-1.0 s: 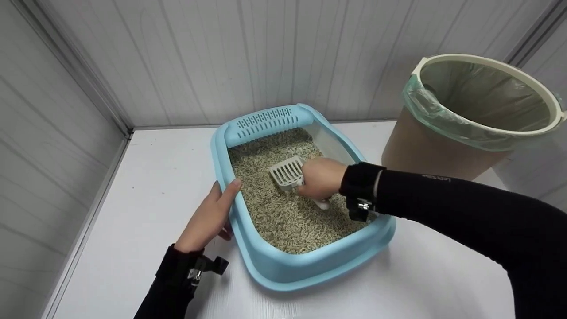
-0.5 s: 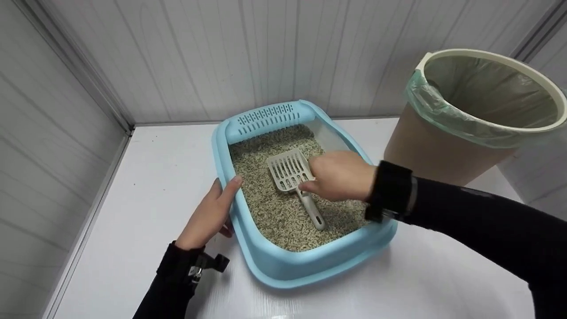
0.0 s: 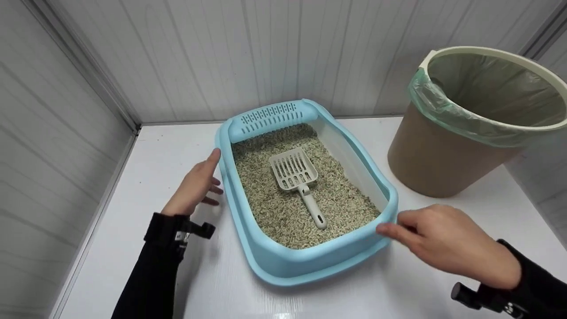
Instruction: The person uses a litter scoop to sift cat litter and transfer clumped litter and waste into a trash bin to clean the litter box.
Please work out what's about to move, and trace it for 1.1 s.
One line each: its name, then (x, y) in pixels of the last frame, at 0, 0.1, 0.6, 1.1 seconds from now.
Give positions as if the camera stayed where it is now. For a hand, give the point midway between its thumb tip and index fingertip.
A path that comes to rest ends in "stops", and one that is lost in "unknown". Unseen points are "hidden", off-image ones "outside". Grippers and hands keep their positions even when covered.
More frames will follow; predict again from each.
left hand: (215, 154) (213, 144) (221, 133) (218, 131)
right hand: (388, 232) (395, 215) (374, 194) (382, 198)

